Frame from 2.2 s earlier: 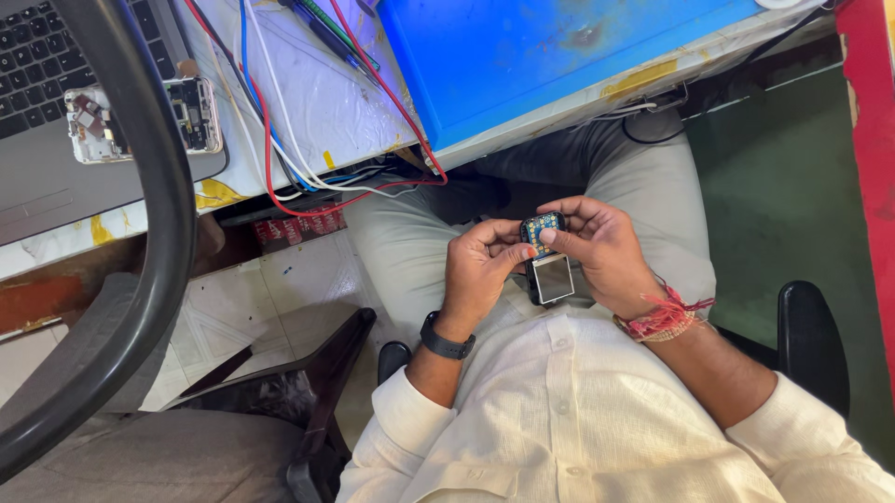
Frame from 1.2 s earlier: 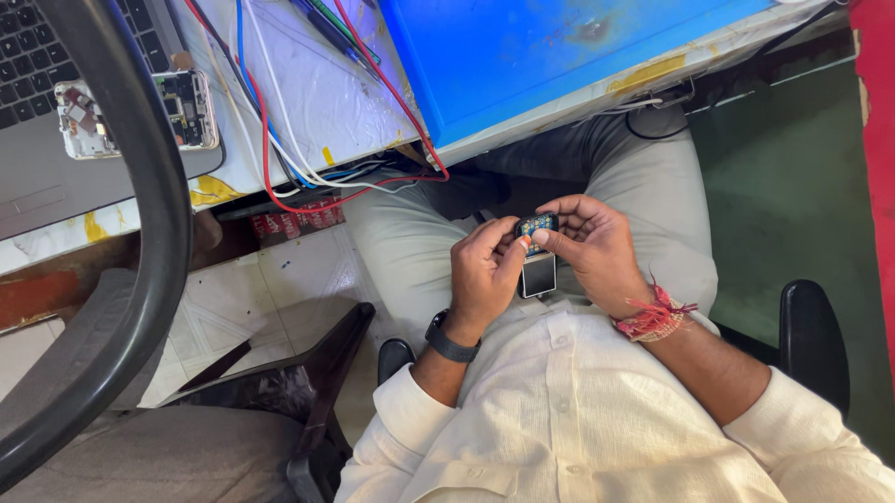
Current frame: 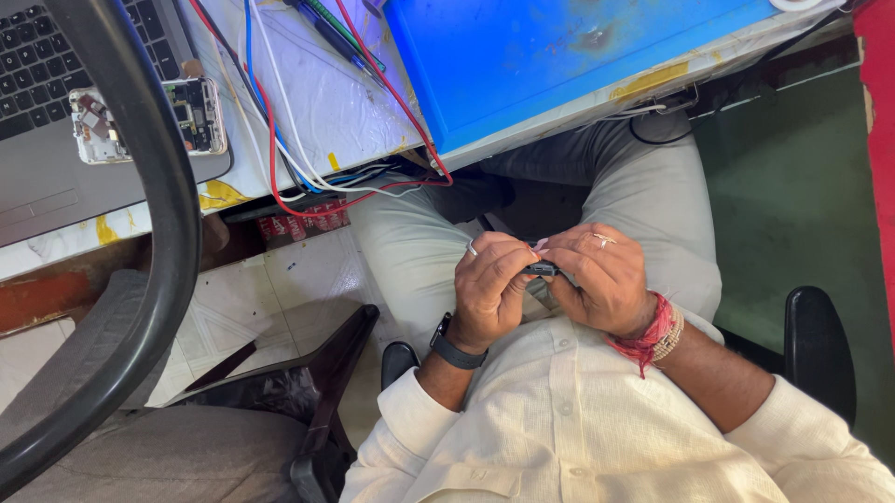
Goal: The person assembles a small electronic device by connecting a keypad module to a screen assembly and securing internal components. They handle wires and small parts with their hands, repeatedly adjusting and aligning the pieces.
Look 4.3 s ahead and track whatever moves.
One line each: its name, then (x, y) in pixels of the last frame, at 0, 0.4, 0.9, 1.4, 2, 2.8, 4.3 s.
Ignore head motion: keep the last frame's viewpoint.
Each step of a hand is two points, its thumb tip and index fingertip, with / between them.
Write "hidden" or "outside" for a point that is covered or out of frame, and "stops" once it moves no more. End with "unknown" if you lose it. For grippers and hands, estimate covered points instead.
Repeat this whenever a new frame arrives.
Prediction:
small black keypad phone with exposed circuit board and screen: (540, 270) (609, 278) (721, 268) outside hidden hidden hidden
left hand: (566, 243)/(561, 229) (638, 241)/(637, 220) (765, 224)/(759, 195) outside unknown
right hand: (499, 242)/(496, 216) (533, 242)/(546, 209) (642, 237)/(669, 196) outside unknown

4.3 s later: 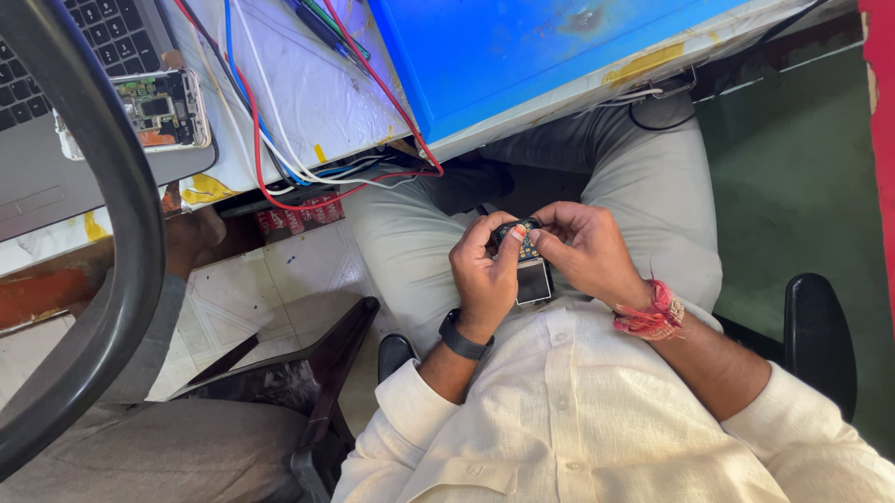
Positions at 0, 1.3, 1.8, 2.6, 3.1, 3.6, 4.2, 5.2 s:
small black keypad phone with exposed circuit board and screen: (527, 261) (440, 263) (482, 265) (505, 267) (495, 286) (492, 311) (460, 321) (501, 307)
left hand: (532, 198)/(525, 193) (458, 216)/(461, 202) (492, 224)/(493, 219) (520, 224)/(520, 221) (505, 249)/(506, 242) (504, 277)/(508, 269) (476, 281)/(476, 266) (494, 293)/(493, 283)
right hand: (517, 223)/(511, 217) (407, 215)/(398, 202) (459, 231)/(455, 224) (487, 232)/(483, 222) (472, 252)/(470, 244) (472, 278)/(470, 270) (426, 278)/(424, 264) (499, 302)/(499, 289)

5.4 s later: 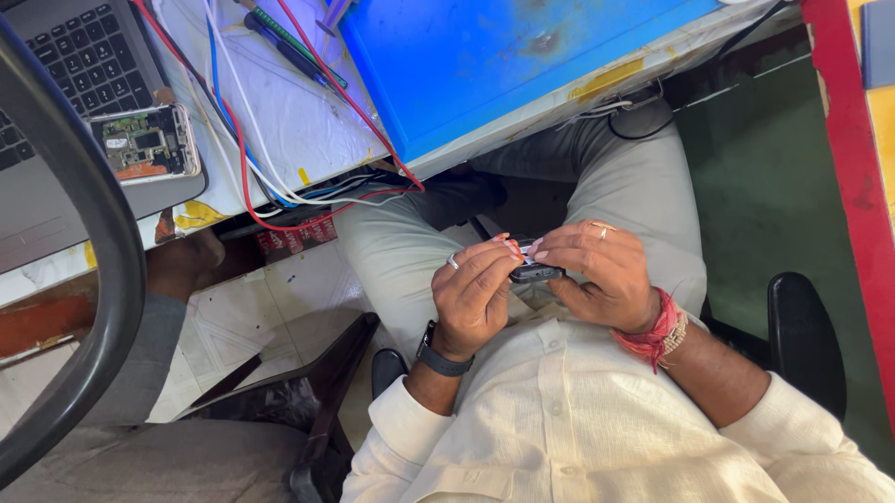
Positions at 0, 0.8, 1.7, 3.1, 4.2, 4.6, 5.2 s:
small black keypad phone with exposed circuit board and screen: (537, 272) (556, 269) (585, 332) (607, 369) (621, 367) stops
left hand: (531, 252)/(530, 235) (533, 282)/(541, 210) (551, 310)/(542, 229) (609, 371)/(620, 314) (647, 366)/(652, 355) (650, 381)/(660, 371) (641, 366)/(653, 362)
right hand: (531, 268)/(535, 251) (567, 195)/(559, 173) (593, 313)/(587, 278) (619, 367)/(622, 357) (589, 368)/(572, 342) (594, 374)/(580, 351) (585, 370)/(572, 341)

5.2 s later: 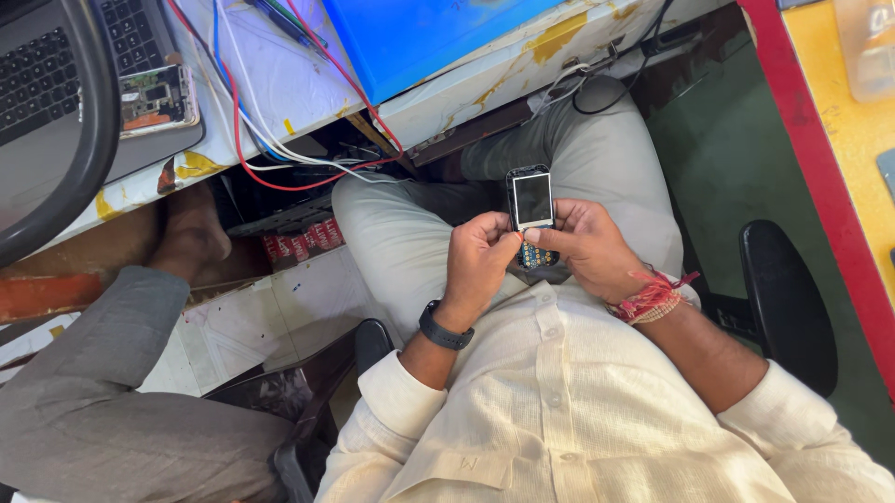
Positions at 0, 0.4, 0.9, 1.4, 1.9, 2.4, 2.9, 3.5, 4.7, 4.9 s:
small black keypad phone with exposed circuit board and screen: (533, 218) (536, 226) (528, 227) (529, 228) (522, 234) (527, 224) (537, 222) (543, 222) (519, 225) (514, 229)
left hand: (543, 200)/(554, 198) (547, 215)/(553, 203) (543, 223)/(547, 209) (548, 219)/(551, 204) (541, 217)/(539, 211) (549, 227)/(548, 207) (562, 221)/(562, 232) (560, 215)/(566, 221) (558, 223)/(560, 216) (555, 221)/(553, 220)
right hand: (504, 222)/(496, 204) (512, 231)/(506, 215) (504, 230)/(498, 212) (502, 221)/(489, 214) (493, 229)/(481, 217) (497, 222)/(490, 207) (505, 221)/(500, 207) (506, 233)/(497, 227) (502, 257)/(494, 247) (500, 258)/(492, 249)

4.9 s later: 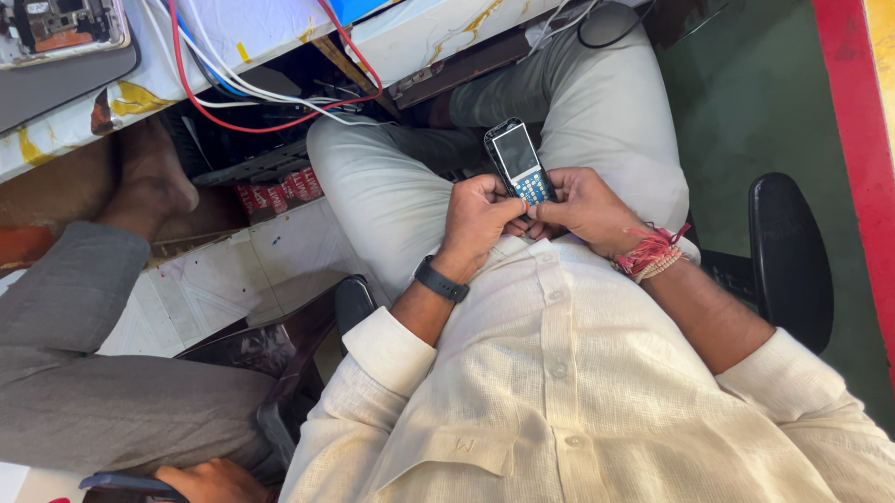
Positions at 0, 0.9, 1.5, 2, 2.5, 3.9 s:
small black keypad phone with exposed circuit board and screen: (519, 168) (536, 175) (543, 174) (543, 183) (559, 184) (535, 206)
left hand: (571, 156)/(568, 155) (586, 160)/(584, 160) (588, 143)/(595, 148) (588, 159)/(583, 159) (601, 172)/(598, 133) (570, 187)/(574, 175)
right hand: (500, 202)/(491, 192) (513, 205)/(505, 188) (513, 188)/(508, 184) (515, 190)/(513, 129) (511, 178)/(508, 130) (495, 206)/(486, 178)

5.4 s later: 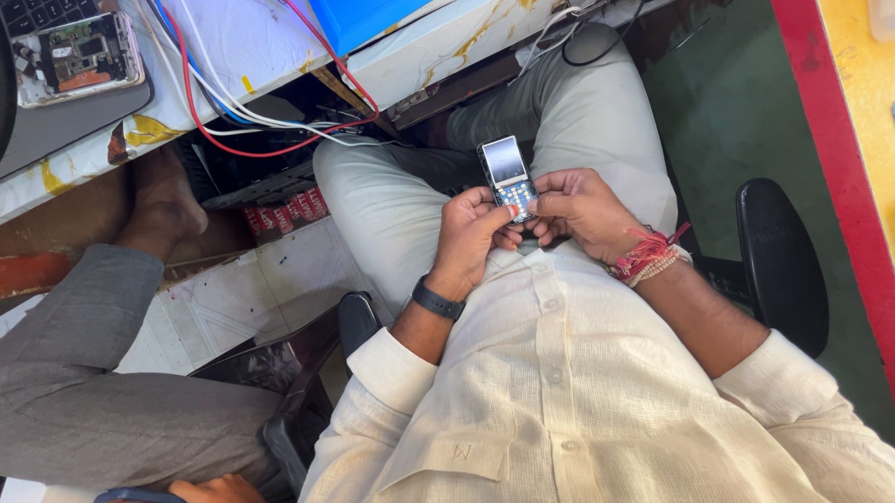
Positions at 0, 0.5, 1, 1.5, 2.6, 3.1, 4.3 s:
small black keypad phone with exposed circuit board and screen: (509, 180) (512, 197) (531, 198) (530, 209) (536, 214) (540, 210) (546, 200)
left hand: (548, 160)/(546, 151) (534, 149)/(540, 139) (561, 176)/(550, 145) (576, 184)/(557, 156) (566, 190)/(551, 173) (569, 200)/(552, 165) (534, 177)/(547, 151)
right hand: (495, 189)/(485, 187) (495, 205)/(471, 174) (512, 203)/(501, 170) (521, 223)/(529, 195) (525, 229)/(535, 199) (534, 222)/(555, 197) (544, 194)/(550, 158)

